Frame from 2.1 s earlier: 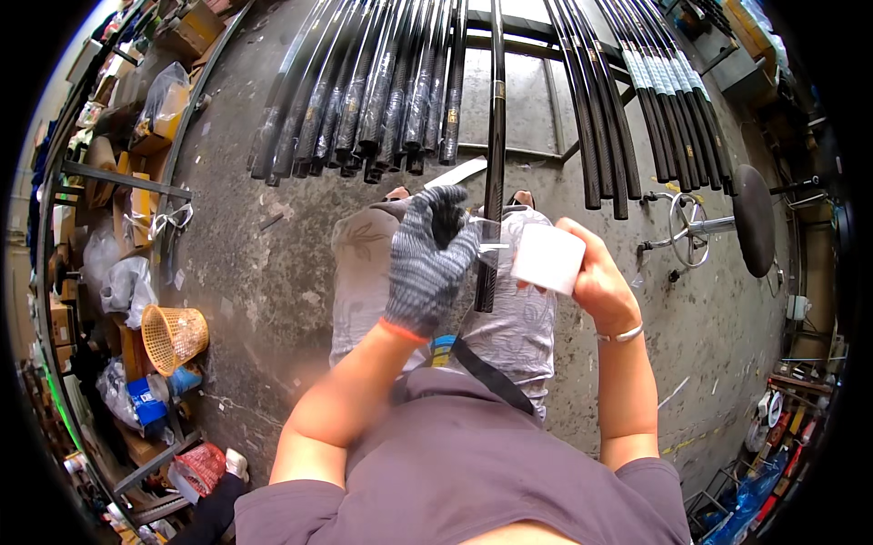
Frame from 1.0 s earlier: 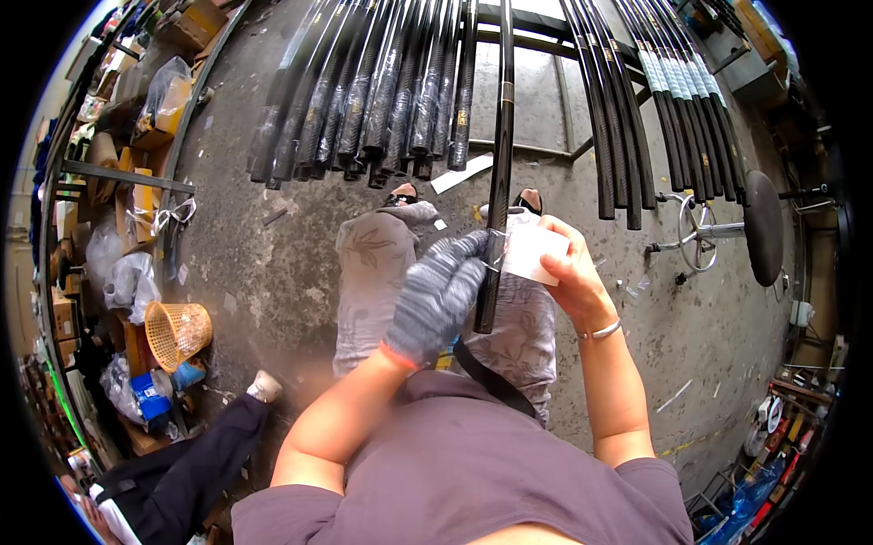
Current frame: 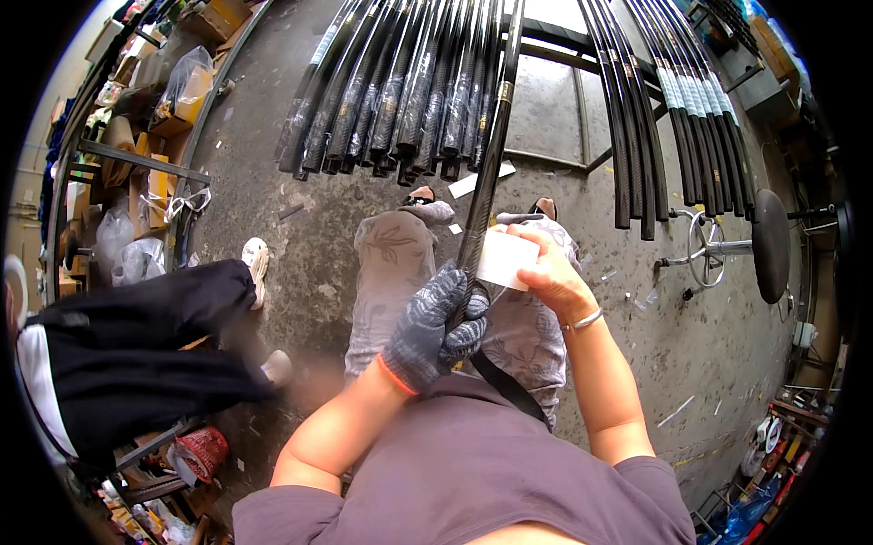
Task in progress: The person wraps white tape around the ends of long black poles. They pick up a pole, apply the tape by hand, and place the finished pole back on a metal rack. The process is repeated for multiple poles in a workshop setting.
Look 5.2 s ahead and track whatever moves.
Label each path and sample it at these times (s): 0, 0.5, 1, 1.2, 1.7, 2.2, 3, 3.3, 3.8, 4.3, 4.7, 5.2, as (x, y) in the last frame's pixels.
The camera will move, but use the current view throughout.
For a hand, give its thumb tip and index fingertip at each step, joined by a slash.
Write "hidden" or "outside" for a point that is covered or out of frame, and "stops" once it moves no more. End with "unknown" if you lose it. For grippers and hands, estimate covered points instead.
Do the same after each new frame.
white tape roll: (507, 260) (519, 267) (508, 295) (530, 321) (526, 335) (534, 354) (514, 368) (507, 345) (495, 351) (484, 363) (477, 365) (494, 350)
long black pole: (499, 123) (511, 123) (512, 138) (542, 122) (641, 17) hidden hidden hidden hidden hidden outside outside
left hand: (458, 275)/(468, 286) (454, 274)/(485, 309) (508, 198)/(508, 202) (531, 172)/(542, 188) (563, 232)/(564, 208) (627, 273)/(627, 236) (588, 299)/(579, 239) (552, 267)/(560, 232) (512, 267)/(527, 243) (485, 244)/(536, 241) (465, 233)/(513, 238) (503, 208)/(520, 217)
right hand: (507, 273)/(493, 245) (553, 282)/(501, 226) (508, 307)/(487, 272) (541, 345)/(504, 289) (514, 361)/(517, 315) (517, 376)/(540, 350) (499, 380)/(528, 356) (490, 389)/(512, 356) (481, 388)/(499, 354) (478, 396)/(492, 360) (475, 403)/(489, 364) (482, 393)/(490, 344)

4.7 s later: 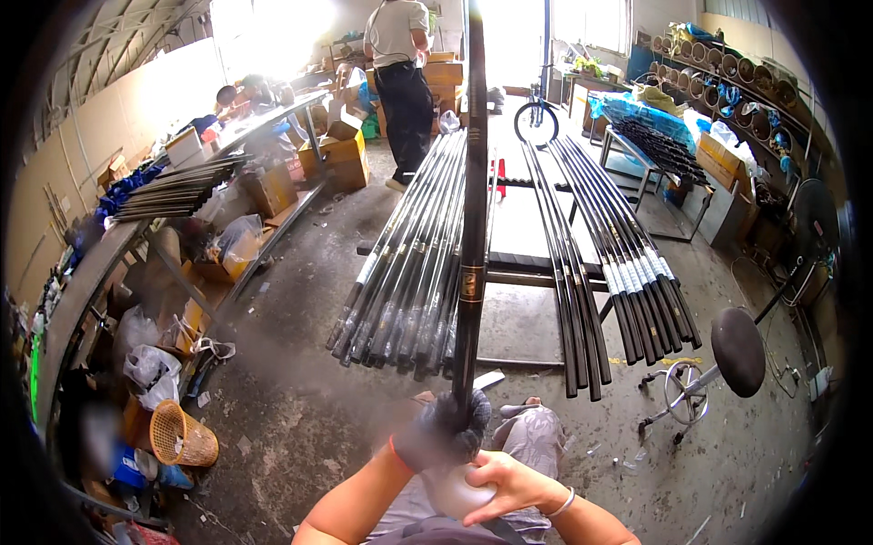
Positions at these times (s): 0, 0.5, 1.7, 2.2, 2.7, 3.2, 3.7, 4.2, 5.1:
white tape roll: (464, 490) (475, 475) (481, 464) (487, 453) (485, 454) (483, 458) (471, 489) (548, 440) (572, 459)
long black pole: (476, 177) (485, 236) (487, 265) (493, 269) (541, 257) (537, 228) (482, 212) (501, 212) (480, 229)
left hand: (453, 398)/(485, 406) (475, 385)/(489, 393) (478, 379)/(485, 383) (489, 397)/(492, 384) (483, 407)/(488, 386) (487, 383)/(497, 384) (463, 315)/(473, 323) (475, 309)/(466, 310) (466, 320)/(465, 303)
right hand: (462, 517)/(473, 490) (467, 504)/(472, 472) (471, 490)/(491, 464) (475, 478)/(490, 456) (470, 478)/(489, 457) (468, 484)/(491, 464) (458, 505)/(471, 479) (536, 459)/(551, 445) (564, 466)/(572, 461)

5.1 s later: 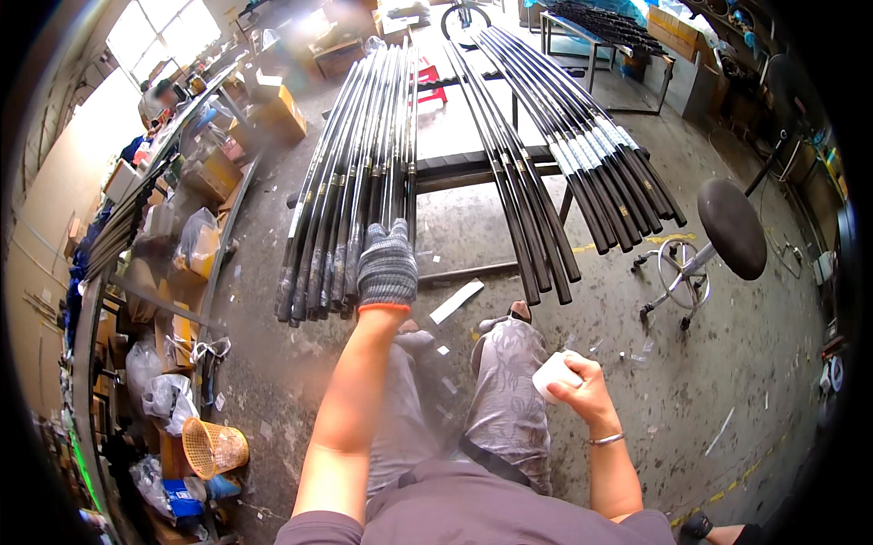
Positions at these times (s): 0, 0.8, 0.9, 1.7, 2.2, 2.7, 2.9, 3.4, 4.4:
white tape roll: (555, 376) (569, 382) (571, 385) (558, 379) (558, 380) (563, 379) (569, 382) (537, 366) (487, 377)
long black pole: (400, 143) (456, 171) (448, 168) (406, 163) (386, 223) stops
long black pole: (499, 174) (499, 174) (499, 174) (499, 174) (499, 174) (499, 174) (496, 177) (439, 218) (395, 252)
left hand: (403, 244)/(398, 226) (543, 271)/(501, 228) (527, 266)/(490, 218) (435, 252)/(418, 215) (403, 250)/(386, 226) (535, 266)/(504, 256) (537, 250)/(520, 245) (476, 361)/(470, 333) (472, 376)/(476, 348)
right hand: (546, 387)/(557, 378) (560, 390)/(569, 384) (564, 390)/(570, 386) (549, 385)/(556, 377) (550, 387)/(561, 381) (553, 386)/(563, 381) (560, 390)/(568, 383) (540, 386)/(528, 361) (502, 417)/(505, 387)

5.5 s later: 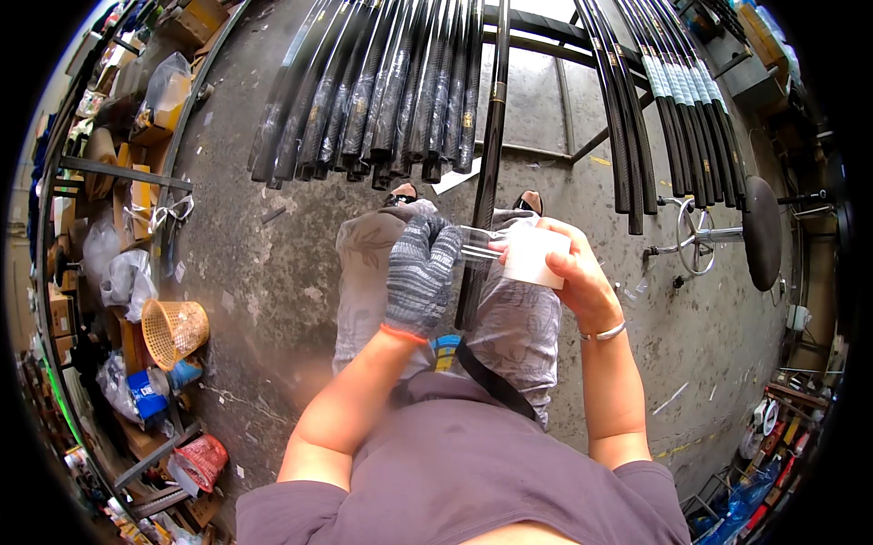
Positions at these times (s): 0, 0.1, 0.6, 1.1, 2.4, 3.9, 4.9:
white tape roll: (535, 256) (533, 255) (522, 270) (517, 277) (501, 303) (458, 357) (470, 333)
long black pole: (498, 102) (498, 102) (498, 120) (490, 120) (547, 128) outside outside
left hand: (451, 231)/(453, 234) (452, 234)/(454, 233) (467, 284)/(467, 250) (469, 300)/(463, 262) (449, 267)/(449, 250) (466, 228)/(477, 237) (488, 185)/(500, 199)
right hand: (548, 257)/(525, 245) (546, 256)/(525, 245) (529, 270)/(520, 258) (520, 288)/(508, 269) (496, 316)/(476, 291) (455, 392)/(470, 358) (467, 368)/(480, 330)

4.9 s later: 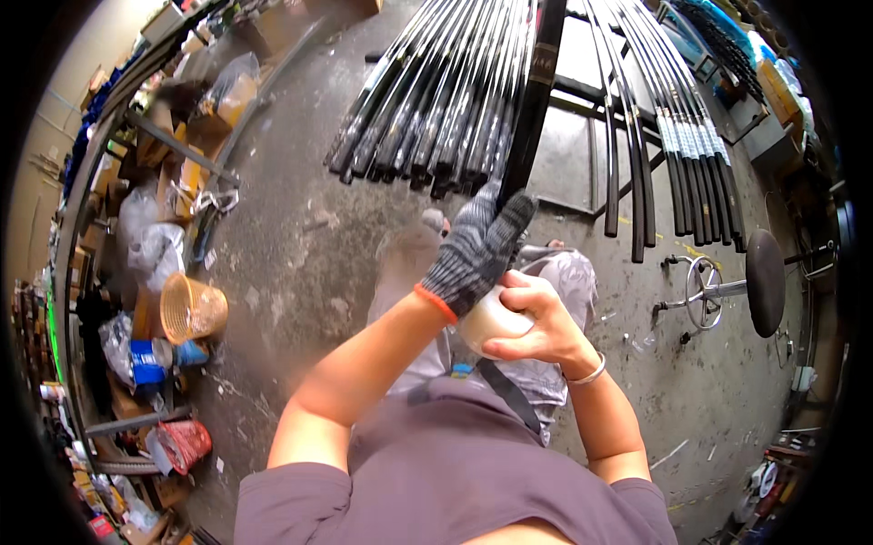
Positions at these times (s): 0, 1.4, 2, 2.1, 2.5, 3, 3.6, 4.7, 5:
white tape roll: (494, 320) (512, 331) (515, 310) (511, 310) (517, 323) (510, 312) (414, 472) (620, 319) (621, 327)
long black pole: (544, 61) (502, 90) (495, 112) (501, 110) (523, 111) (546, 60) (530, 20) (558, 46) (577, 55)
left hand: (523, 187)/(528, 209) (505, 197)/(537, 211) (508, 213)/(508, 220) (510, 218)/(514, 229) (492, 216)/(511, 214) (506, 228)/(520, 236) (503, 149)/(509, 173) (511, 144)/(504, 118) (529, 157)/(525, 129)
right hand: (489, 349)/(502, 320) (511, 366)/(509, 328) (501, 342)/(523, 317) (501, 342)/(520, 318) (509, 356)/(527, 324) (487, 343)/(522, 318) (460, 381)/(481, 341) (617, 323)/(614, 318) (617, 326)/(613, 318)

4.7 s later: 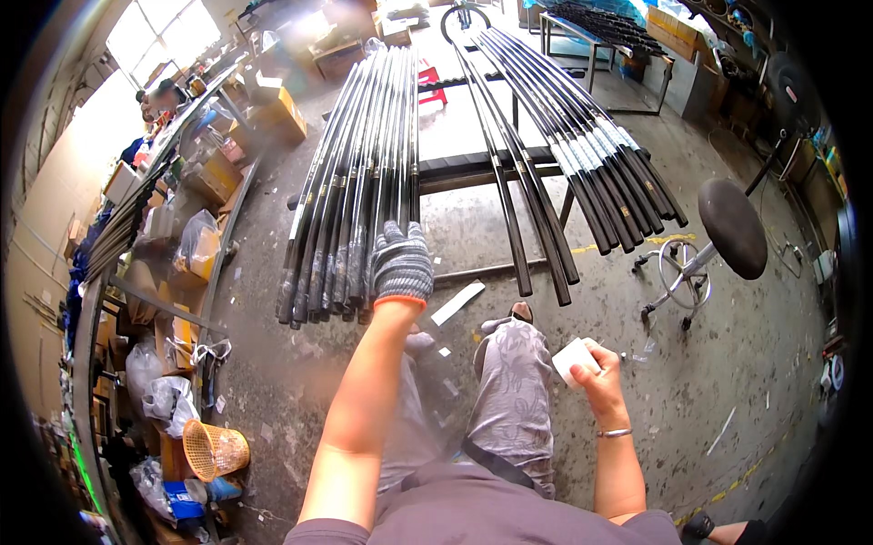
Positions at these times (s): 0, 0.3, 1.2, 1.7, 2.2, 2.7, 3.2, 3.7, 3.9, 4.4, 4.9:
white tape roll: (574, 362) (579, 368) (566, 364) (541, 355) (509, 353) (493, 389) (499, 327) (501, 326) (497, 327) (466, 339) (465, 343)
long black pole: (412, 150) (421, 156) (391, 200) stops
long black pole: (496, 166) (496, 166) (460, 180) (439, 186) (448, 228) (434, 238) (434, 238) (434, 238) (434, 238) (416, 250) (398, 256)
left hand: (421, 248)/(409, 227) (435, 255)/(424, 231) (498, 281)/(494, 281) (488, 338)/(477, 320) (469, 353)/(451, 325) (475, 363)/(481, 352) (461, 324)/(462, 325) (467, 326)/(465, 328) (465, 327)/(462, 331) (462, 366)/(442, 335) (434, 372)/(443, 365)
right hand: (570, 369)/(571, 363) (571, 371)/(571, 363) (564, 371)/(566, 366) (540, 367)/(540, 346) (528, 393)/(497, 350) (503, 420)/(510, 382) (500, 329)/(498, 321) (501, 320)/(494, 318) (498, 321)/(492, 320) (462, 347)/(459, 333) (465, 355)/(452, 332)

